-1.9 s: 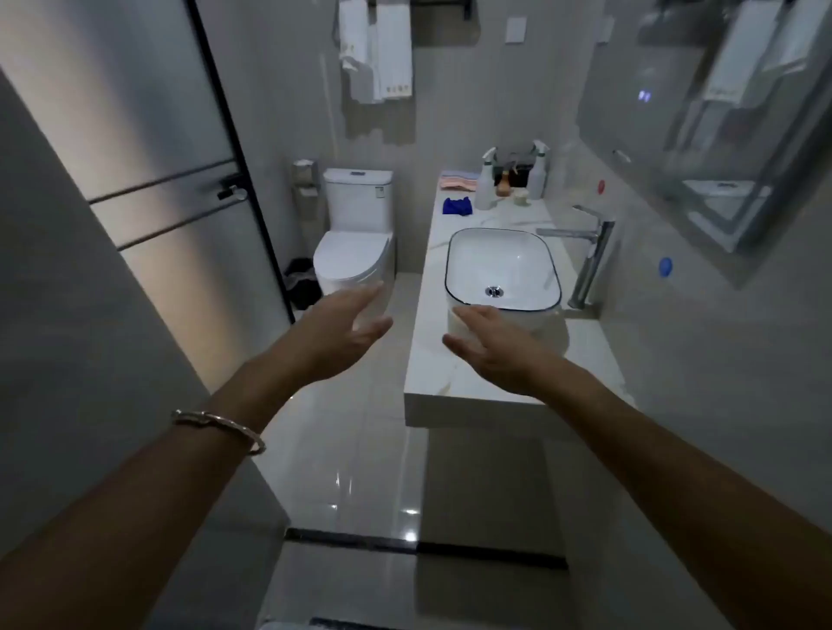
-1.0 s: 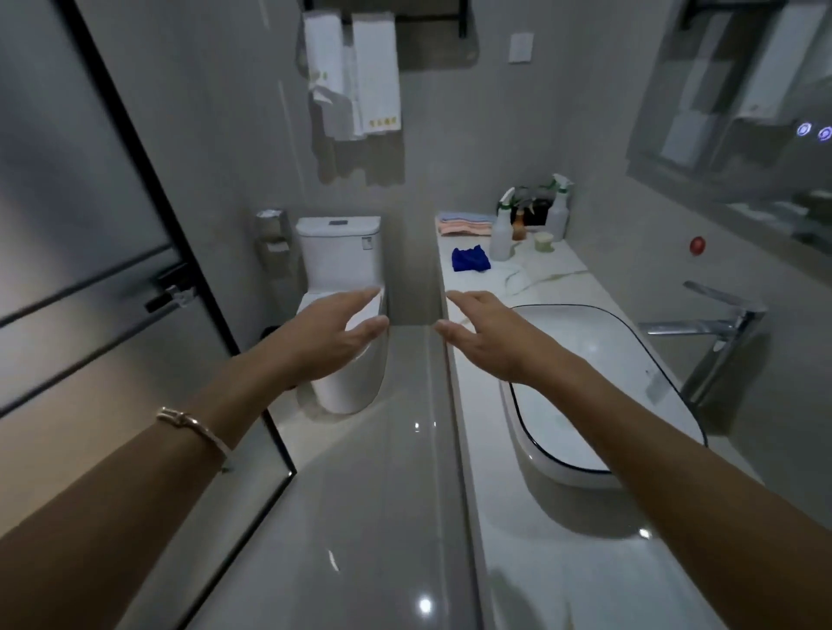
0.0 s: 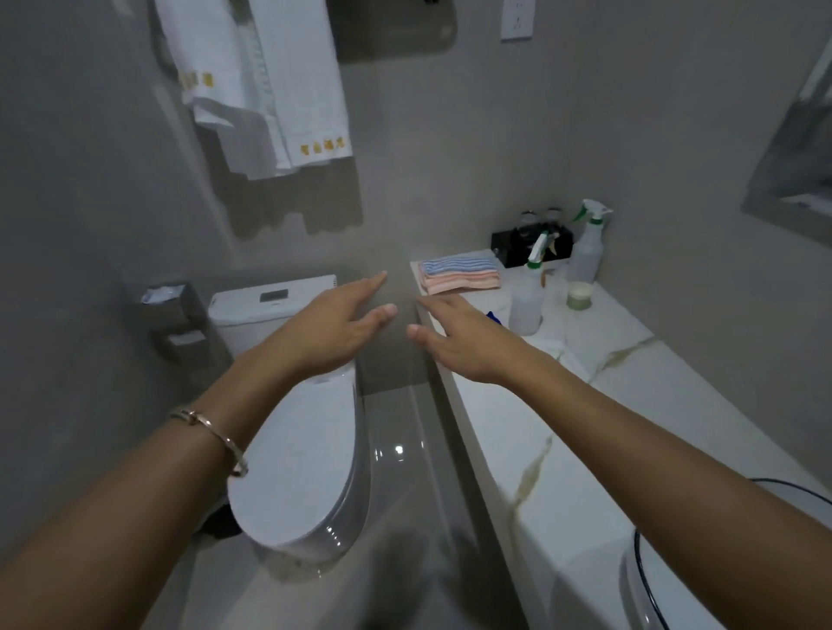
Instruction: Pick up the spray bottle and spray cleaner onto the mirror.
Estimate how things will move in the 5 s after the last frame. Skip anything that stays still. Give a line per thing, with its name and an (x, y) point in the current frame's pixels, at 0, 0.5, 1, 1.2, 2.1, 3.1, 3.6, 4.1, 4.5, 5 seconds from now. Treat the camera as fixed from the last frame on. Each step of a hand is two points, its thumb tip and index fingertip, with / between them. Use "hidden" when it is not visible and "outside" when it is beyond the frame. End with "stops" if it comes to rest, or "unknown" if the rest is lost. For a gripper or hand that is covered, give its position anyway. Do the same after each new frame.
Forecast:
white spray bottle with green nozzle: (526, 296) (526, 296) (526, 296) (526, 296) (658, 252) outside outside outside outside outside
left hand: (395, 302)/(388, 262) (490, 225)/(501, 205) (531, 235)/(536, 224) (535, 246)/(533, 233) (685, 145)/(665, 171) outside outside outside outside outside
right hand: (407, 322)/(413, 289) (501, 247)/(520, 238) (553, 250)/(572, 245) (564, 261)/(584, 259) (629, 185)/(698, 153) outside outside outside outside outside

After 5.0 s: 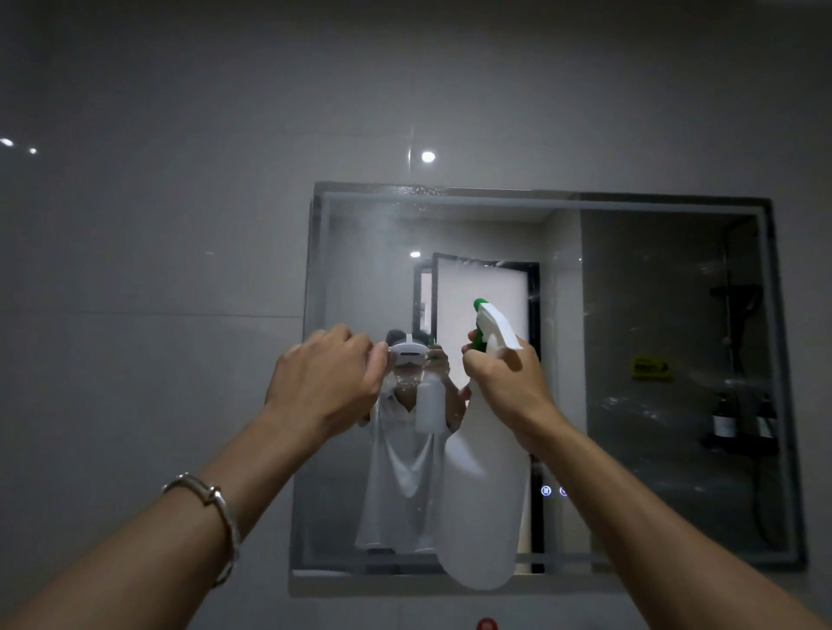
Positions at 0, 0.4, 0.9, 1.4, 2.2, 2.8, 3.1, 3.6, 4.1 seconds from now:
white spray bottle with green nozzle: (486, 477) (638, 477) (738, 483) (831, 478) outside outside outside outside outside
left hand: (383, 336)/(370, 351) (513, 344)/(494, 354) (603, 361)/(571, 371) (671, 357)/(635, 368) (822, 370)/(775, 370) outside/(808, 386) outside/(816, 389) (803, 373)/(756, 377) (691, 374)/(658, 368)
right hand: (463, 360)/(465, 360) (581, 360)/(592, 362) (680, 370)/(682, 362) (760, 363)/(770, 357) outside outside outside outside (747, 348)/(734, 342)

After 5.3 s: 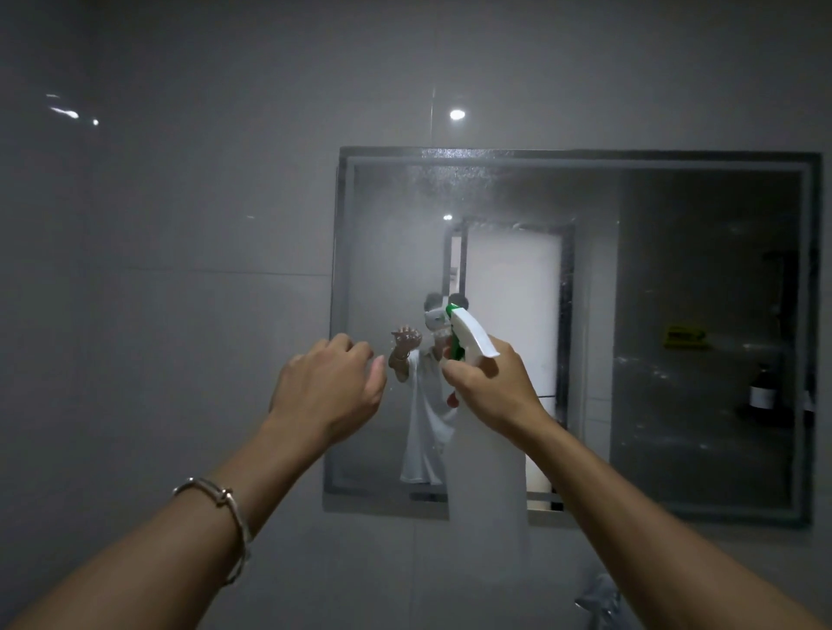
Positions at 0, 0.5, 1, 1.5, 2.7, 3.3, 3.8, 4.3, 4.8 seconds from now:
white spray bottle with green nozzle: (487, 474) (553, 523) (695, 512) (801, 507) outside outside outside outside (780, 608)
left hand: (380, 351)/(369, 354) (424, 368)/(406, 374) (563, 373)/(536, 378) (661, 377)/(629, 378) outside outside outside (786, 482)/(745, 480) (616, 452)/(584, 452)
right hand: (451, 363)/(449, 360) (504, 404)/(503, 405) (642, 404)/(636, 399) (738, 397)/(745, 397) outside outside outside outside (704, 493)/(704, 498)

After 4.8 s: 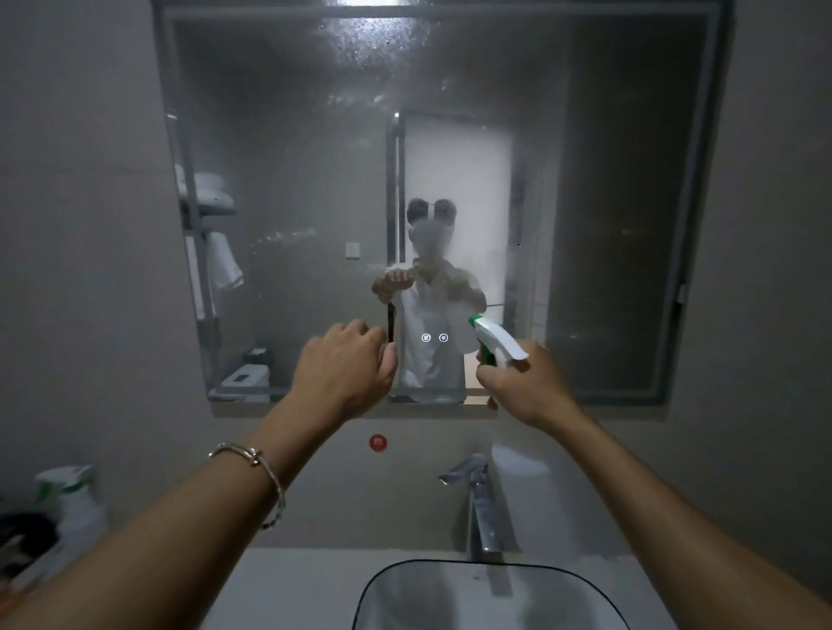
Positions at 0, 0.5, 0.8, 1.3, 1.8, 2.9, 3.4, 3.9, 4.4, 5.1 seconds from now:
white spray bottle with green nozzle: (524, 468) (430, 464) (363, 468) (273, 469) (285, 544) (471, 564) (601, 588) (722, 614) (805, 595) (683, 336)
left hand: (394, 337)/(380, 340) (283, 348)/(272, 354) (207, 353)/(198, 361) (106, 377)/(105, 384) (131, 406)/(133, 410) (323, 409)/(321, 410) (452, 427)/(443, 423) (549, 442)/(532, 437) (613, 430)/(590, 421) (579, 249)/(550, 252)
right hand: (486, 372)/(485, 377) (372, 376)/(379, 378) (312, 371)/(325, 370) (236, 371)/(251, 371) (236, 449)/(244, 448) (425, 464)/(435, 467) (550, 469)/(552, 474) (662, 485)/(661, 492) (751, 468)/(752, 466) (669, 234)/(662, 234)

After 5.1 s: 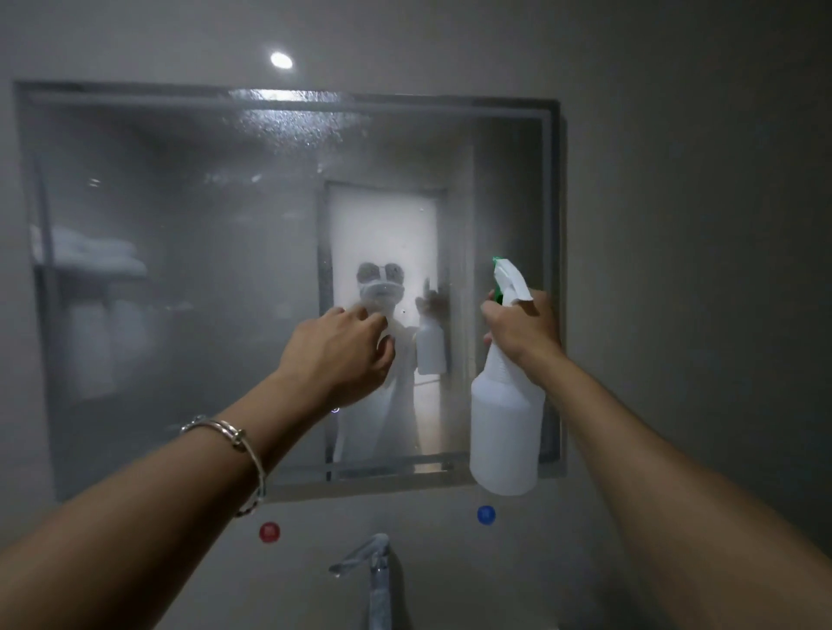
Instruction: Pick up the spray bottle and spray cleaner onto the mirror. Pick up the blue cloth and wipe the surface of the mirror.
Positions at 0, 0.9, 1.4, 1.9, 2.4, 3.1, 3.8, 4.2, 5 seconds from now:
white spray bottle with green nozzle: (508, 403) (179, 458) (61, 534) outside outside outside outside outside hidden
blue cloth: outside outside outside outside outside outside outside (53, 595) (43, 529)
left hand: (395, 326)/(380, 327) (10, 346)/(15, 353) outside outside outside outside (40, 620)/(38, 615) (70, 562)/(66, 573) (50, 496)/(63, 483)
right hand: (490, 306)/(484, 307) (119, 357)/(136, 367) (17, 459)/(38, 456) outside outside outside outside (78, 574)/(87, 574) (100, 489)/(99, 487)

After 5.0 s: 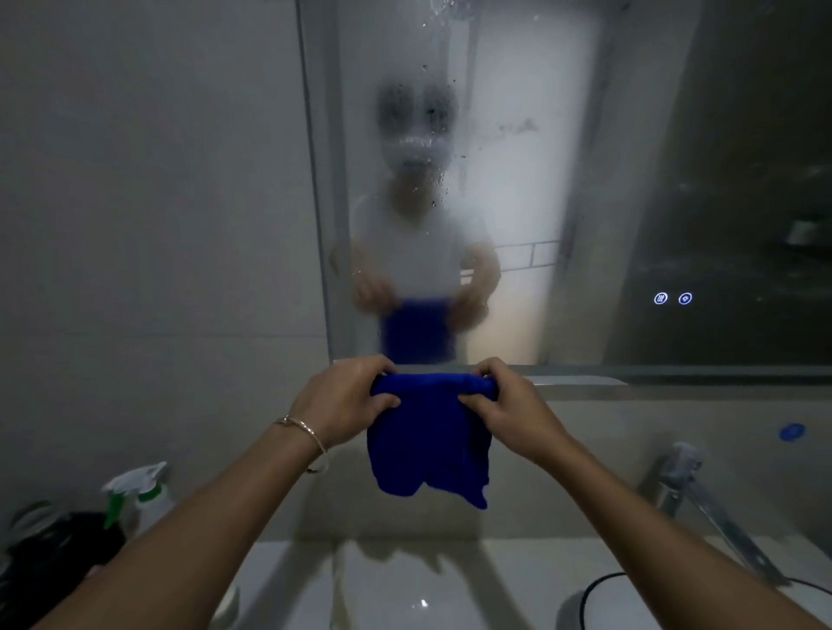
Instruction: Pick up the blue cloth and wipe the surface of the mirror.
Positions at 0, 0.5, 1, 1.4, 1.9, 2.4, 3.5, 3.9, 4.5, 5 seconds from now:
blue cloth: (430, 435) (401, 267) (392, 236) (389, 242) (382, 120) (361, 301) (376, 124) (411, 261) (454, 223) (472, 107)
left hand: (397, 389)/(398, 373) (362, 215)/(356, 202) (356, 213)/(362, 185) (379, 258)/(369, 207) (369, 123)/(354, 55) (353, 308)/(339, 266) (369, 128)/(346, 63) (402, 271)/(392, 222) (446, 226)/(439, 175) (465, 112)/(453, 44)
right hand: (461, 386)/(466, 386) (438, 213)/(446, 199) (423, 211)/(420, 196) (390, 251)/(400, 205) (388, 115)/(395, 61) (364, 308)/(371, 266) (382, 118)/(392, 64) (415, 267)/(427, 225) (457, 222)/(476, 176) (479, 105)/(495, 55)

